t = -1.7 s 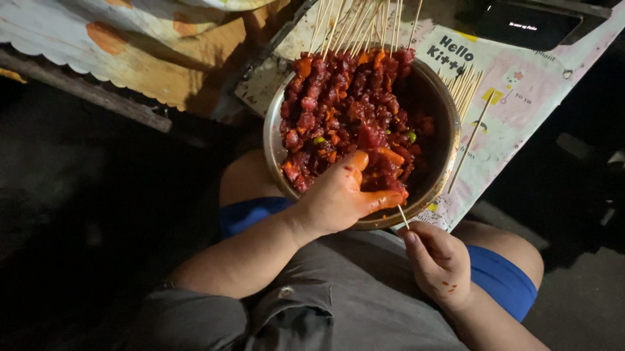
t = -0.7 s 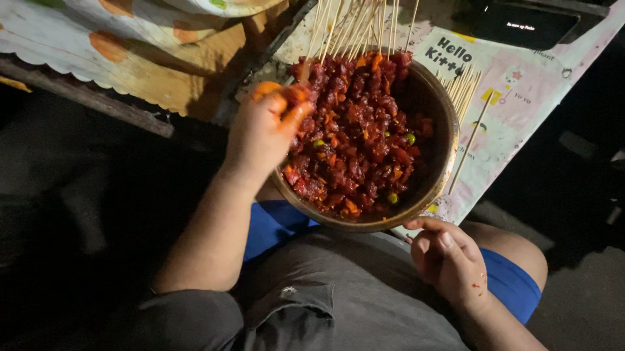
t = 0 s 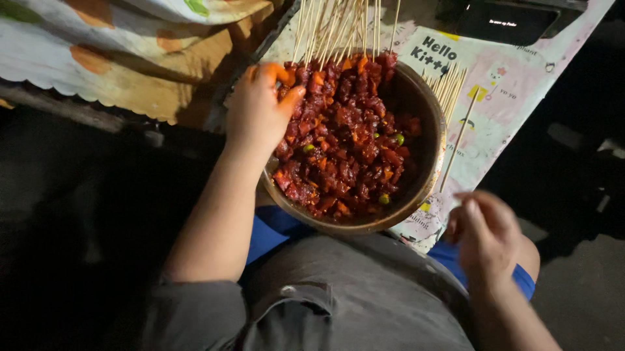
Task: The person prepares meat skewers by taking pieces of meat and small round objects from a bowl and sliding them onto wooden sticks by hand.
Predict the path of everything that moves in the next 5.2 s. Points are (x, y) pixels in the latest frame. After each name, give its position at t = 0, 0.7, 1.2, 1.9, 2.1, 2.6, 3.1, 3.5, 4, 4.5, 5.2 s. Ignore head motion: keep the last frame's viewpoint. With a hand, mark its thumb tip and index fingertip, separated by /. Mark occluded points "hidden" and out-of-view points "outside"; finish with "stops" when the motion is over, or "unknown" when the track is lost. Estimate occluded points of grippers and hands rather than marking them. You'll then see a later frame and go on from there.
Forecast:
wooden skewer loaded with meat: (291, 82) (288, 95) stops
thin wooden skewer: hidden (455, 122) (455, 131) (472, 194) (481, 183) (454, 175) (426, 172) (385, 178) (391, 177) (384, 182) (360, 187)
small round green citrus: (309, 148) (305, 150) (301, 151) (312, 135) stops
left hand: (301, 93)/(284, 83) (303, 149)/(295, 138) (307, 204)/(304, 151) (349, 176)/(355, 135) (350, 209)/(379, 164) (352, 158)/(346, 117) (313, 172)/(315, 171) (327, 166)/(329, 160) (338, 176)/(338, 169) (330, 146)/(333, 134) (322, 135)/(328, 128)
right hand: (470, 205)/(459, 196) (428, 151)/(432, 150) (447, 143)/(442, 150) (475, 187)/(469, 185) (480, 190)/(475, 184) (461, 208)/(448, 190) (426, 219)/(411, 206) (407, 229)/(396, 224) (411, 230)/(398, 225) (400, 235)/(391, 227) (387, 238)/(382, 230)

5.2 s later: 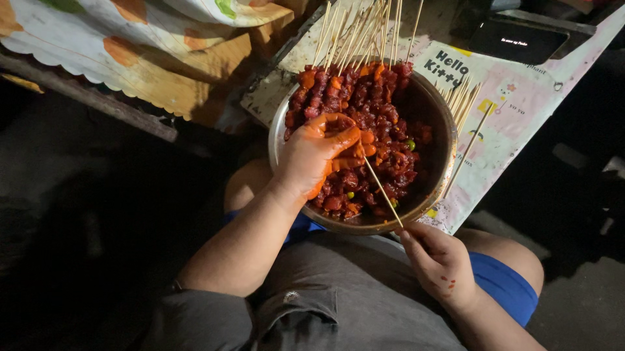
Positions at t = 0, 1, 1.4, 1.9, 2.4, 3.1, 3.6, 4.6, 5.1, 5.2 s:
thin wooden skewer: (380, 185) (382, 181) (383, 182) (381, 184) (385, 182) (382, 191) (384, 187) (388, 194) stops
small orange meat piece: (355, 137) (365, 146) (366, 149) (367, 158) (370, 150) (371, 166) (372, 164) (379, 169) stops
left hand: (351, 129)/(356, 123) (357, 135)/(366, 130) (352, 130)/(371, 134) (361, 139)/(374, 139) (356, 141)/(380, 141) (365, 149)/(386, 161) (364, 147)/(385, 156) (374, 150)/(392, 159) (354, 131)/(378, 132) (357, 133)/(378, 133)
right hand: (405, 238)/(399, 229) (406, 236)/(404, 227) (406, 237)/(402, 227) (405, 239)/(402, 227) (406, 235)/(402, 224) (405, 241)/(397, 241) (406, 241)/(409, 224) (412, 240)/(401, 243) stops

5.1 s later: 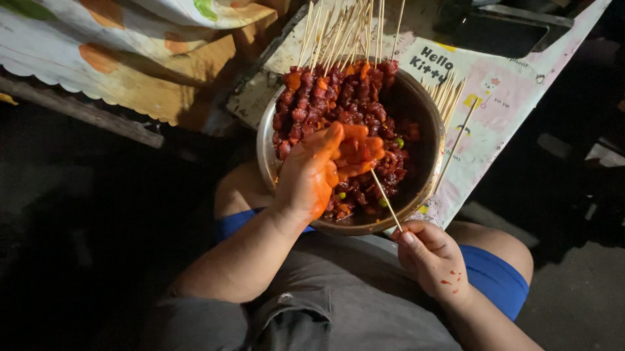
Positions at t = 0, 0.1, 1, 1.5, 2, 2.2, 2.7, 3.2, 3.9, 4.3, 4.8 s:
thin wooden skewer: (381, 189) (378, 189) (377, 191) (375, 191) (380, 193) (380, 186) (375, 182) (377, 184) (377, 158) (383, 158) (394, 162)
small orange meat piece: (368, 165) (366, 168) (365, 172) (363, 172) (372, 173) (369, 160) (361, 157) (365, 160) (384, 180) (390, 181) (400, 183)
small red meat chunk: (363, 151) (359, 154) (359, 160) (359, 161) (368, 162) (367, 142) (359, 143) (364, 149) (381, 169) (386, 165) (396, 173)
left hand: (338, 132)/(362, 131) (341, 134)/(362, 133) (355, 147)/(376, 147) (347, 146)/(367, 148) (365, 155)/(386, 159) (366, 142)/(383, 138) (354, 128)/(375, 130) (354, 132)/(373, 150) (384, 157)/(407, 163) (395, 176)/(399, 161) (331, 158)/(334, 149)
right hand: (409, 235)/(398, 236) (406, 236)/(394, 238) (405, 237)/(394, 236) (401, 239)/(394, 234) (400, 241)/(392, 242) (399, 237)/(389, 224) (391, 233)/(388, 223) (404, 230)/(393, 238) (391, 215)/(389, 214) (398, 213)/(391, 209) (409, 217)/(400, 213)

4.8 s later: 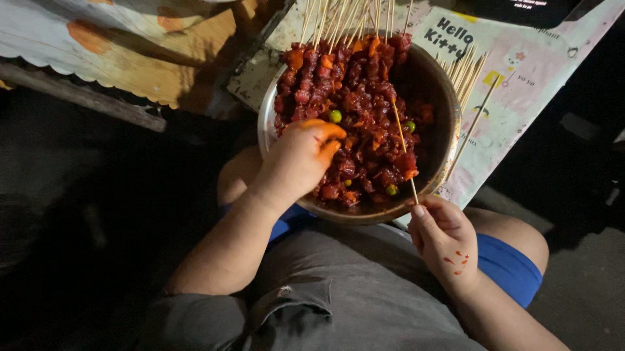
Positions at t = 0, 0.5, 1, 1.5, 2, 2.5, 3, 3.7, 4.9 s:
thin wooden skewer: (405, 151) (403, 156) (388, 166) (369, 175) (372, 175) (377, 175) (374, 181) (385, 176) (399, 168)
small orange meat piece: (411, 174) (410, 180) (397, 189) (383, 199) (387, 200) (390, 199) (389, 206) (395, 197) (407, 191)
small red meat chunk: (407, 163) (406, 168) (392, 178) (378, 189) (381, 190) (384, 189) (383, 197) (390, 187) (404, 182)
long red meat piece: hidden hidden (342, 140) (332, 128) (339, 130) (355, 146) (355, 157) (378, 173) (393, 162)
left hand: (339, 147)/(342, 137) (339, 162)/(345, 159) (333, 118)/(349, 116) (328, 114)/(336, 108) (337, 121)/(341, 114) (351, 135)/(356, 130) (348, 139)/(356, 137) (369, 156)/(378, 151) (312, 147)/(311, 146)
right hand: (419, 210)/(410, 205) (419, 215)/(413, 208) (411, 223)/(402, 215) (399, 229)/(391, 222) (401, 230)/(394, 222) (402, 229)/(393, 220) (404, 234)/(395, 230) (409, 229)/(400, 222) (419, 225)/(410, 219)

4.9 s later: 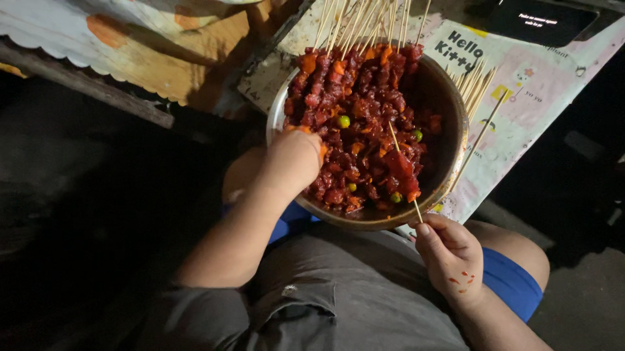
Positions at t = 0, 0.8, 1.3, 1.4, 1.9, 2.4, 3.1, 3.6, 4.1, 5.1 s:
thin wooden skewer: (405, 172) (409, 169) (409, 170) (410, 168) (410, 169) (414, 167) (421, 168) (420, 165) (421, 168) (416, 168)
small orange meat piece: (413, 195) (416, 193) (417, 195) (418, 193) (417, 194) (421, 192) (426, 193) (426, 190) (426, 192) (422, 193)
small red meat chunk: (410, 185) (413, 183) (414, 186) (415, 184) (414, 184) (418, 183) (424, 183) (424, 180) (424, 182) (420, 183)
long red meat piece: (400, 165) (406, 164) (405, 165) (407, 165) (407, 165) (412, 163) (418, 162) (417, 158) (418, 162) (414, 162)
left hand: (320, 147)/(319, 146) (331, 167)/(336, 165) (343, 182)/(346, 179) (343, 167)/(349, 160) (338, 165)/(346, 161) (356, 163)/(362, 153) (347, 183)/(347, 176) (370, 196)/(369, 194) (366, 155)/(364, 155) (357, 161)/(372, 144)

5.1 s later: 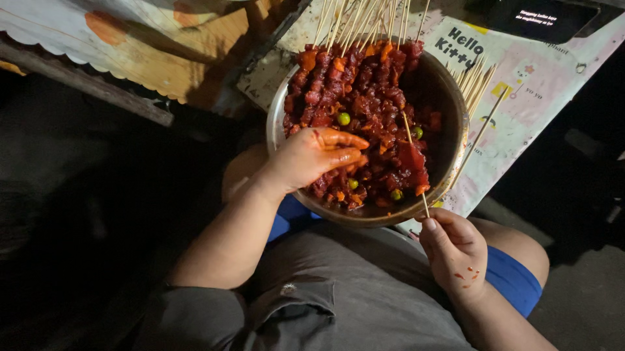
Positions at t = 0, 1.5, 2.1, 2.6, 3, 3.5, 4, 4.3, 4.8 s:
thin wooden skewer: (416, 165) (383, 176) (385, 175) (386, 178) (390, 179) (403, 174) (402, 164) stops
small orange meat piece: (422, 189) (395, 200) (398, 201) (399, 202) (402, 205) (410, 195) (405, 180) (409, 177) (411, 192)
small red meat chunk: (420, 179) (390, 192) (393, 192) (394, 194) (397, 196) (407, 185) (403, 168) (407, 165) hidden
long red meat piece: (414, 159) (381, 175) (385, 176) (386, 179) (390, 183) (403, 168) (399, 148) stops
dark red meat chunk: (355, 159) (359, 136) (368, 144) (370, 148) (378, 159) (396, 144) (394, 123) (401, 120) (399, 118)
left hand: (357, 157)/(372, 140) (364, 131)/(374, 125) (357, 127)/(374, 123) (354, 129)/(378, 130) (373, 141)/(390, 145) (390, 161)/(399, 154) (401, 155)/(416, 157) (406, 155)/(423, 160) (415, 174)/(430, 181)
right hand: (430, 222)/(421, 217) (409, 231)/(404, 222) (410, 231)/(403, 224) (411, 233)/(405, 225) (413, 234)/(407, 224) (419, 226)/(411, 221) (415, 223)/(408, 220) stops

